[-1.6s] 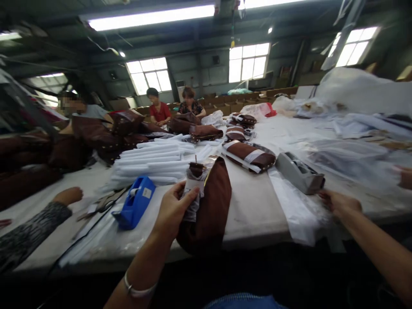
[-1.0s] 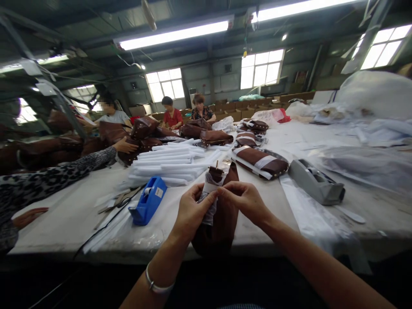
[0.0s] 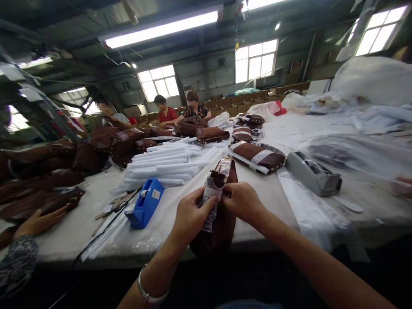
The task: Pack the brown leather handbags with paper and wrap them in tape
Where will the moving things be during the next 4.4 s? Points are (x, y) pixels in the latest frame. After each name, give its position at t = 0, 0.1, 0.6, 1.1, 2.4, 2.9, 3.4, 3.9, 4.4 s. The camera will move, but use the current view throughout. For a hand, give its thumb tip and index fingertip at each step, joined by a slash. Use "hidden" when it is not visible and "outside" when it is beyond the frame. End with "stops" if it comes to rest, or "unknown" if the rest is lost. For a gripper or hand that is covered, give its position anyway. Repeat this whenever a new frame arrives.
brown leather handbag with coiled strap: (218, 213) (218, 214) (224, 211) (210, 197) (221, 193) (222, 194) (222, 194) (221, 191) (224, 191)
left hand: (218, 197)/(218, 186) (219, 197)/(217, 184) (224, 211)/(213, 181) (185, 183)/(175, 170) (200, 212)/(205, 203) (203, 214)/(211, 211) (216, 214)/(232, 206) (216, 206)/(223, 195) (215, 201)/(218, 187)
right hand: (222, 196)/(218, 198) (220, 197)/(215, 194) (222, 187)/(216, 185) (243, 171)/(243, 165) (248, 207)/(234, 199) (241, 208)/(228, 207) (248, 217)/(235, 206) (229, 207)/(221, 192) (228, 204)/(220, 192)

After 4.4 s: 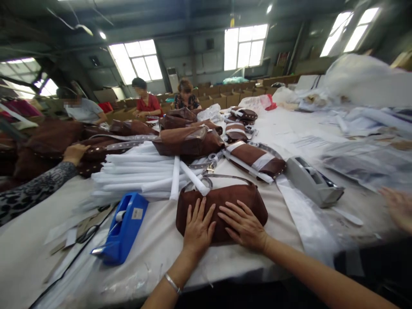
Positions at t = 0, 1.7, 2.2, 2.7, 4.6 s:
brown handbag wrapped in white bands: (255, 160) (252, 163) (254, 160) (259, 100) (266, 127)
right hand: (227, 229)/(218, 216) (271, 169)/(271, 177) (268, 160)/(266, 162) (257, 113)/(248, 117) unknown

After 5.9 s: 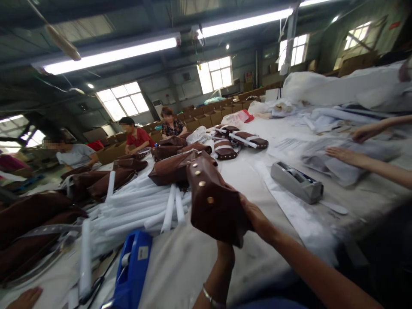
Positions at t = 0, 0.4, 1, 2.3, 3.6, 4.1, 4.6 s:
brown leather handbag with coiled strap: (216, 202) (241, 230) (238, 229) (235, 227) (238, 225) (259, 212) (244, 229)
left hand: (223, 218)/(219, 208) (262, 277)/(270, 283) (209, 261)/(222, 247) (224, 231)/(225, 216) (232, 252)/(226, 226) (241, 256)/(226, 225) (262, 256)/(265, 249)
right hand: (233, 209)/(223, 191) (233, 252)/(218, 240) (279, 246)/(257, 232) (247, 222)/(243, 201) unknown

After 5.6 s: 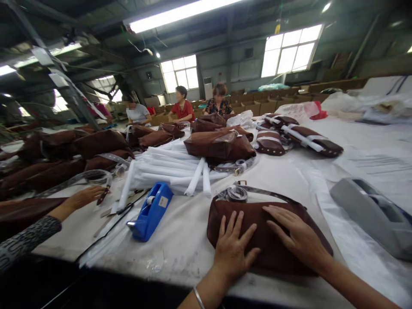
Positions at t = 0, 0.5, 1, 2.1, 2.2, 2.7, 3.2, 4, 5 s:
brown leather handbag with coiled strap: (267, 236) (267, 234) (266, 232) (259, 225) (258, 227) (258, 225) (258, 229) (250, 223) (245, 214)
white paper roll: (206, 179) (208, 180) (279, 209) (276, 260) (277, 261) hidden hidden (302, 244) (279, 228)
right hand: (265, 219)/(259, 204) (199, 180)/(206, 171) (281, 211)/(272, 208) (316, 273)/(301, 263) (322, 271)/(310, 262) (311, 272)/(289, 255) (319, 288)/(301, 268) (306, 261)/(298, 251) (347, 243)/(337, 240)

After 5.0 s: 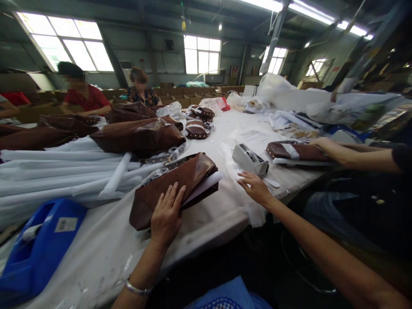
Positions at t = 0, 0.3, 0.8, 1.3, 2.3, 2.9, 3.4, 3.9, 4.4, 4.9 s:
brown leather handbag with coiled strap: (174, 191) (169, 184) (168, 182) (180, 194) (182, 200) (184, 199) stops
white paper roll: (200, 190) (191, 178) (189, 178) (210, 199) (213, 206) (214, 206) (210, 212) (212, 208) (205, 212) (206, 212)
white paper strip: (236, 176) (221, 192) (216, 193) (224, 162) (207, 161) (195, 158) (200, 166) (194, 164) (203, 184) (209, 190)
left hand: (175, 207)/(184, 187) (169, 202)/(173, 178) (168, 200)/(170, 179) (182, 211)/(195, 196) (198, 212)/(203, 200) (198, 212)/(203, 200) (196, 212)/(203, 200) (197, 212)/(204, 200) (194, 213)/(203, 200) (198, 213)/(206, 200)
right hand: (238, 183)/(235, 183) (224, 223)/(218, 225) (196, 200)/(198, 187) (218, 160)/(217, 157) (192, 168)/(194, 164) (190, 150)/(190, 152) (194, 171)/(196, 168) (189, 165)/(189, 163) (213, 195)/(209, 168) (221, 206)/(213, 207)

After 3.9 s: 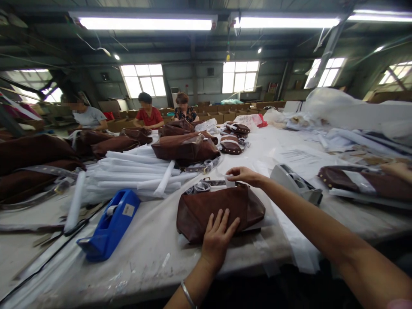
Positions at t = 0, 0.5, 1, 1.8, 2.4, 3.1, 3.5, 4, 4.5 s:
white paper roll: (248, 230) (240, 232) (241, 233) (242, 234) (246, 233) hidden hidden (227, 237) hidden
white paper strip: (230, 179) (241, 201) (245, 209) (249, 212) (250, 212) (248, 209) (248, 209) (249, 211) (249, 206)
left hand: (232, 230)/(240, 219) (227, 229)/(239, 219) (233, 231)/(242, 219) (239, 235)/(254, 225) (241, 236)/(255, 225) (253, 232)/(252, 217) (252, 230)/(254, 222) (252, 230)/(254, 222) (251, 229)/(252, 226)
right hand: (226, 180)/(225, 178) (250, 215)/(248, 187) (259, 231)/(250, 229) (279, 267)/(266, 258) (279, 276)/(269, 259) (256, 231)/(255, 234) (263, 236)/(259, 233) (275, 264)/(260, 255) (266, 225)/(254, 224)

